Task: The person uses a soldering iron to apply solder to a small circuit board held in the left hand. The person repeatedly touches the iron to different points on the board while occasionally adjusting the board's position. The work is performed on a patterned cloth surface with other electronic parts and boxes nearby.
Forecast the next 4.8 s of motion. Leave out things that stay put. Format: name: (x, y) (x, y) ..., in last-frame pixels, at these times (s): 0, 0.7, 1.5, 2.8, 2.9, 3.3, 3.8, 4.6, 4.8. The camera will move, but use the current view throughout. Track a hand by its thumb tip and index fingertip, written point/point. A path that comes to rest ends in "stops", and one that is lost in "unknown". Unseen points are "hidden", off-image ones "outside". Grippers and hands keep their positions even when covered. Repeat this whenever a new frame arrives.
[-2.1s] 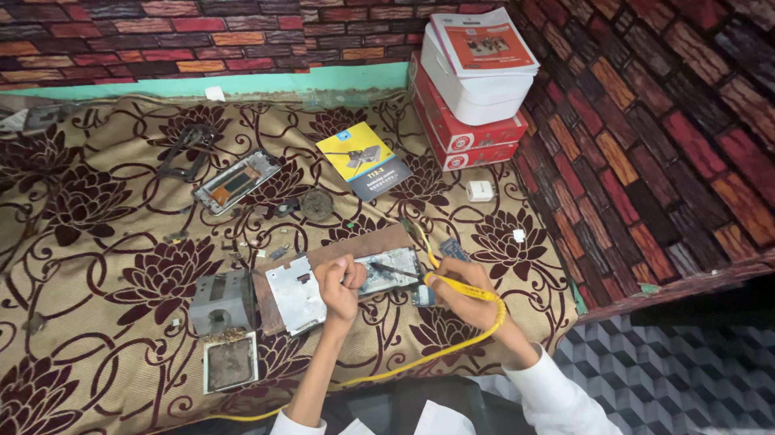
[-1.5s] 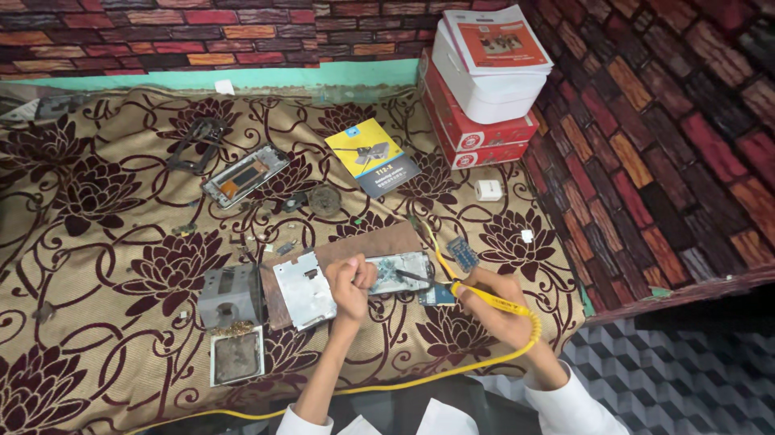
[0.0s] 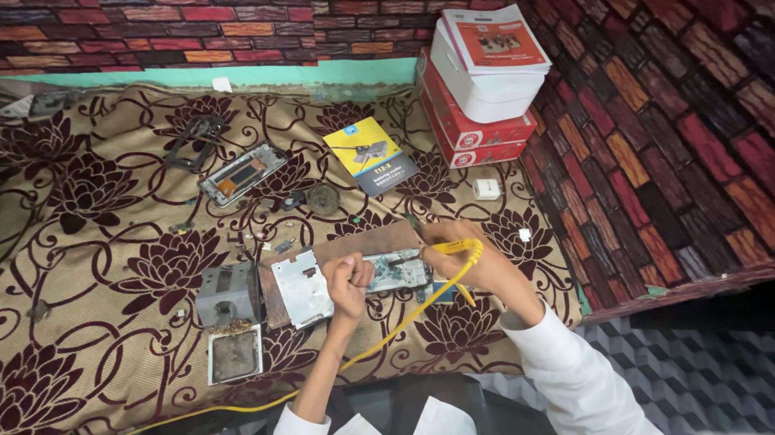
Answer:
yellow soldering iron: (436, 249) (437, 250) (448, 275) (453, 286) (451, 286) (447, 274) (431, 245) (433, 248) (436, 250)
right hand: (425, 250)/(430, 246) (423, 254)/(436, 254) (440, 277)/(450, 277) (450, 292)/(454, 290) (445, 291)/(453, 292) (442, 277)/(456, 282) (422, 250)/(435, 245) (424, 258)/(438, 254) (427, 257)/(433, 249)

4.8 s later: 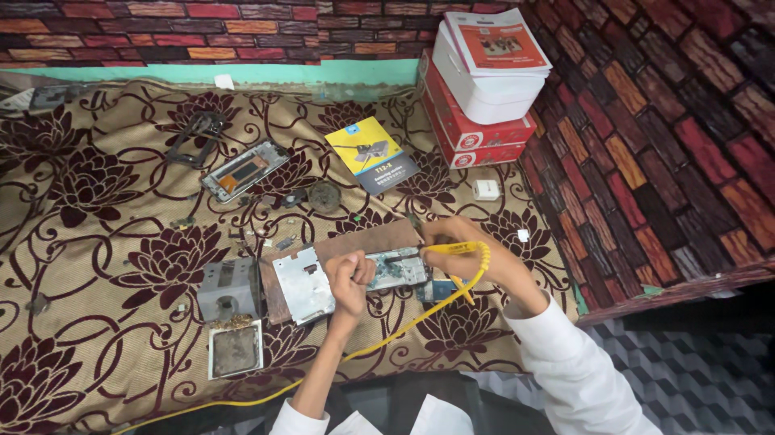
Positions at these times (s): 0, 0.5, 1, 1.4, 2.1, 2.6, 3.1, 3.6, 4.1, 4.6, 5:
yellow soldering iron: (436, 249) (448, 262) (444, 277) (452, 279) (450, 292) (447, 282) (445, 282) (447, 280) (438, 298) (453, 310) (448, 294)
thin white-handled screwdriver: hidden hidden hidden hidden hidden (345, 268) (348, 252) (343, 252) (354, 244) (353, 252) (353, 258)
left hand: (352, 258)/(352, 280) (348, 260)/(349, 281) (345, 260)/(345, 282) (345, 259)/(345, 281) (344, 260)/(343, 281) (331, 250)/(337, 272) (337, 233)/(341, 255) (328, 230)/(334, 253) (342, 223)/(349, 245) (344, 231)/(349, 254) (344, 241)/(349, 261)
right hand: (426, 256)/(432, 248) (442, 264)/(452, 268) (439, 286)/(441, 283) (445, 284)/(453, 289) (447, 295)/(451, 302) (444, 283)/(451, 293) (440, 284)/(447, 292) (441, 280)/(446, 288) (431, 300)/(436, 299) (447, 309)/(452, 312) (443, 298)/(445, 299)

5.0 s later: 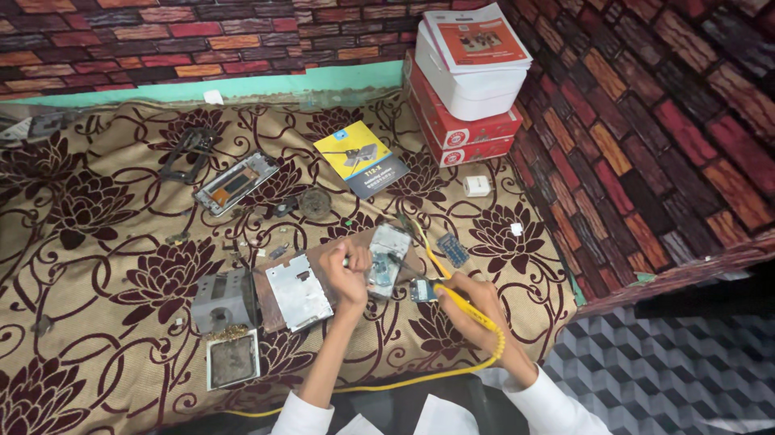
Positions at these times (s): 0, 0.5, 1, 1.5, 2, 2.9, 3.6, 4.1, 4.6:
yellow soldering iron: (446, 292) (437, 296) (439, 288) (440, 283) (433, 272) (442, 292) (442, 294) (458, 273) (446, 293)
left hand: (341, 246)/(347, 265) (346, 254)/(351, 272) (335, 246)/(345, 265) (333, 246)/(343, 266) (350, 241)/(354, 261) stops
right hand: (440, 297)/(443, 298) (431, 298)/(440, 306) (434, 291)/(442, 295) (436, 284)/(445, 290) (423, 273)/(437, 273) (442, 289)/(446, 298) (437, 299)/(446, 302) (454, 272)/(463, 282) (443, 299)/(450, 296)

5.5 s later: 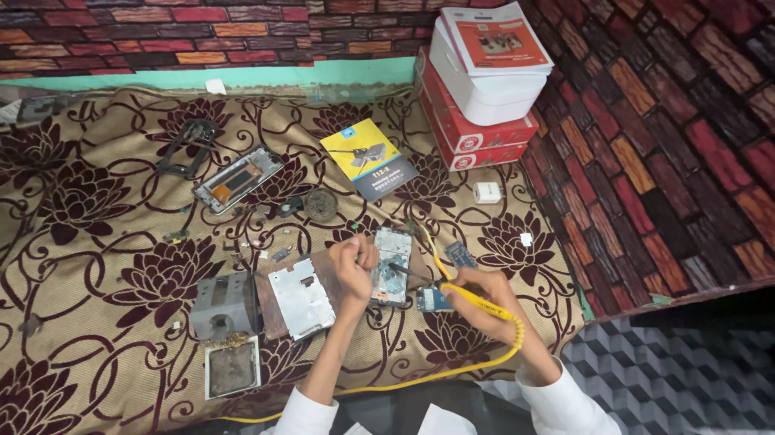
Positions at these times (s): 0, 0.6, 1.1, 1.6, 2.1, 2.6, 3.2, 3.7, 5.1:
yellow soldering iron: (453, 290) (459, 285) (453, 286) (454, 298) (452, 308) (454, 297) (448, 293) (455, 286) (379, 218)
left hand: (353, 243)/(356, 263) (357, 240)/(360, 261) (357, 240)/(361, 261) (355, 242)/(360, 264) (356, 244)/(358, 266) (356, 245)/(359, 268) (356, 243)/(358, 266) (361, 246)/(364, 266) (321, 273)/(333, 288)
right hand: (450, 295)/(460, 300) (455, 288)/(464, 296) (449, 291)/(455, 294) (450, 299)/(454, 301) (450, 313)/(453, 310) (450, 297)/(460, 310) (442, 296)/(454, 299) (453, 285)/(467, 295) (369, 221)/(379, 217)

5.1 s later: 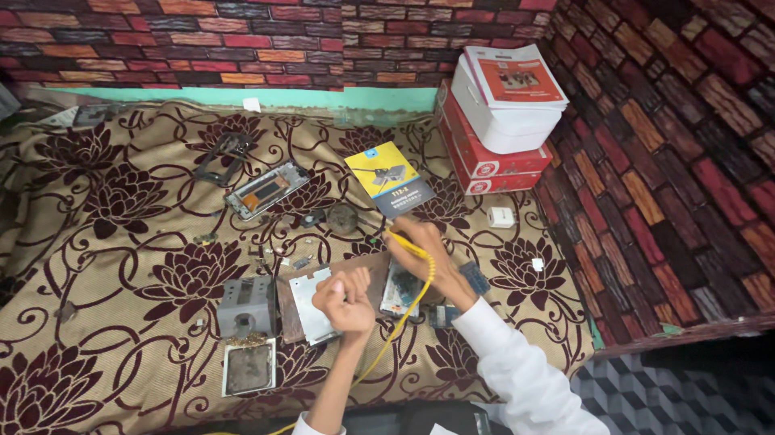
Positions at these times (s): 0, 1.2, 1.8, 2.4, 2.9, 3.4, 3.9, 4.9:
yellow soldering iron: (394, 236) (385, 231) (384, 234) (381, 224) (377, 231) (428, 244) (470, 313) (467, 314)
left hand: (335, 284)/(345, 301) (355, 294)/(361, 310) (347, 295)/(354, 310) (348, 295)/(354, 312) (347, 297)/(354, 312) (345, 295)/(353, 311) (354, 305)/(356, 321) (413, 373)/(401, 366)
right hand: (384, 237)/(393, 234) (379, 231)/(387, 230) (375, 235)/(382, 232) (372, 225)/(382, 225) (361, 228)/(373, 229) (422, 240)/(432, 250) (468, 311)/(473, 318) (465, 313)/(469, 319)

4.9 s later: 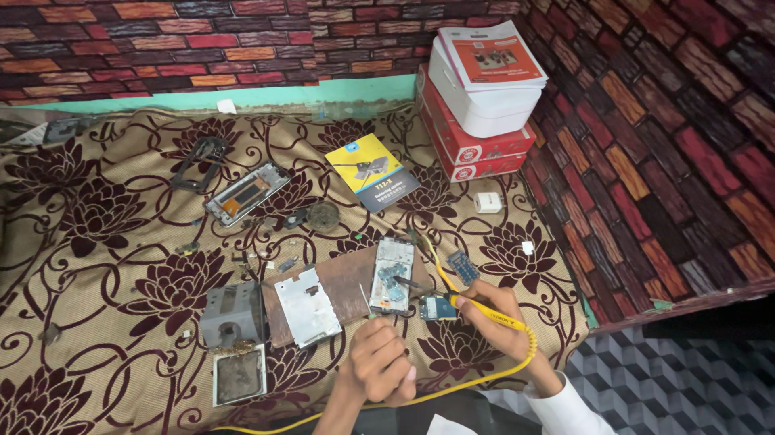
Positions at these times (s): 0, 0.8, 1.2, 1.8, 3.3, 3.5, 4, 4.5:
thin white-handled screwdriver: (371, 314) (364, 359) (360, 391) (357, 393) (354, 386) (354, 384) (357, 381) (360, 311)
left hand: (409, 366)/(397, 360) (331, 377)/(337, 371) (318, 412)/(327, 390) (333, 411)/(323, 394) (331, 406)/(318, 392) (324, 392)/(318, 390) (315, 394)/(323, 393) (337, 289)/(342, 320)

